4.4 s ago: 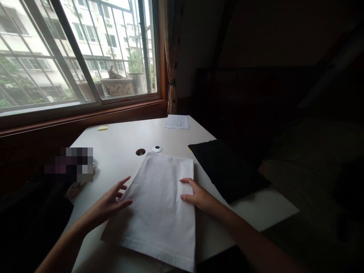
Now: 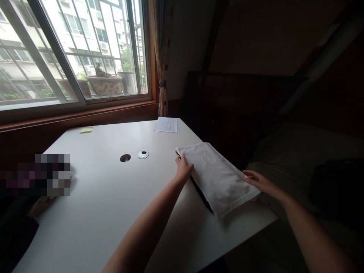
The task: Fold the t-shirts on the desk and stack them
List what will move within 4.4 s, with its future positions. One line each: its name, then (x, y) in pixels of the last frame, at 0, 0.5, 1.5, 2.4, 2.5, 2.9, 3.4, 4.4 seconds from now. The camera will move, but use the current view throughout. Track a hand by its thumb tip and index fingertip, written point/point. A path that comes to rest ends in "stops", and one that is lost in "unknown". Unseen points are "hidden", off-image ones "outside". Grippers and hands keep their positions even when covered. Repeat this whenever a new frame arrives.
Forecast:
right hand: (244, 178)/(241, 173) (207, 189)/(201, 175) (209, 207)/(200, 192) (177, 153)/(181, 146) (175, 157)/(178, 149) (173, 162)/(173, 154) (175, 158)/(174, 154) (179, 153)/(176, 151)

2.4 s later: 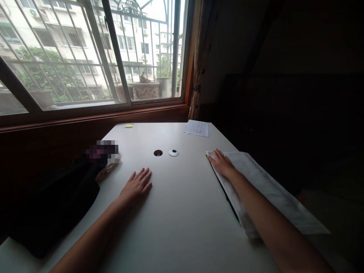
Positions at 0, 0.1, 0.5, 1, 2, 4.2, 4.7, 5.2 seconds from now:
black t-shirt with pink lettering: (60, 199) (60, 199) (60, 199) (60, 199) (60, 199) hidden (168, 183) (168, 183)
crumpled off-white garment: (106, 171) (106, 171) (106, 171) (106, 171) (106, 171) (106, 171) (90, 178) (72, 186)
right hand: (209, 157)/(212, 151) (206, 160)/(209, 153) (203, 165)/(204, 157) (206, 161)/(204, 158) (212, 157)/(207, 155) stops

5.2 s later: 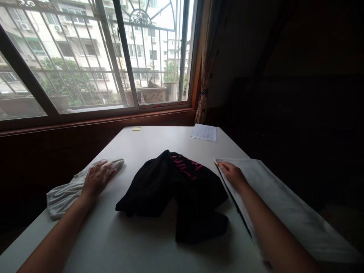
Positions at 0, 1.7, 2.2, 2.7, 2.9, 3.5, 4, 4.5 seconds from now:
black t-shirt with pink lettering: (173, 188) (168, 189) (168, 195) (169, 196) (169, 198) (179, 199) (181, 204) (162, 221)
crumpled off-white garment: (81, 187) (68, 197) stops
right hand: (221, 165)/(216, 163) (248, 178)/(244, 179) (189, 200)/(183, 181) (191, 204)/(191, 196) (193, 206)/(195, 202) (194, 196)/(196, 198) (185, 204)/(191, 211) (158, 215)/(151, 212)

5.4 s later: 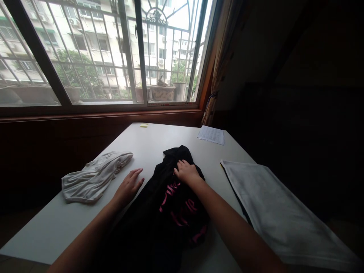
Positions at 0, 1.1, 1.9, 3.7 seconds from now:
black t-shirt with pink lettering: (168, 212) (171, 231) (165, 235) (171, 186)
left hand: (143, 179)/(144, 170) (145, 192)/(142, 195) (132, 185)/(133, 183) (142, 215)/(146, 203)
right hand: (173, 169)/(175, 164) (201, 201)/(208, 208) (221, 207)/(219, 201) (210, 208)/(217, 212)

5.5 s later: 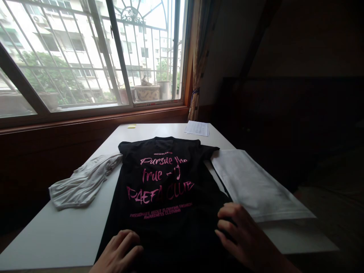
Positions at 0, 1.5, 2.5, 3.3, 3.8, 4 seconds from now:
left hand: (135, 263)/(143, 255) (104, 229)/(111, 220) (98, 203)/(99, 195) (128, 152)/(120, 146) (106, 159)/(102, 155) (114, 155)/(110, 152)
right hand: (222, 233)/(215, 226) (212, 199)/(210, 196) (226, 173)/(225, 173) (210, 148)/(211, 142) (222, 146)/(223, 147) (212, 151)/(216, 147)

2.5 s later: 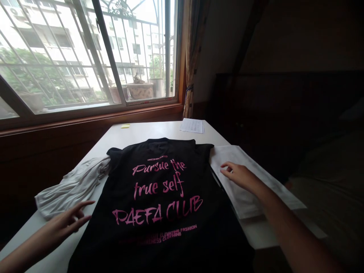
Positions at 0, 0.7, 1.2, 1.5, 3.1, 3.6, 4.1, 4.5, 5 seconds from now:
left hand: (90, 209)/(91, 200) (122, 153)/(113, 147) (98, 161)/(94, 158) (107, 158)/(103, 154) (100, 128)/(97, 133) (126, 148)/(127, 145) (146, 153)/(144, 147) (146, 151)/(145, 145) (159, 151)/(159, 146)
right hand: (221, 170)/(220, 169) (206, 145)/(207, 140) (218, 143)/(218, 144) (208, 148)/(212, 144) (220, 143)/(220, 139) (207, 142)/(205, 138) (162, 153)/(165, 146) unknown

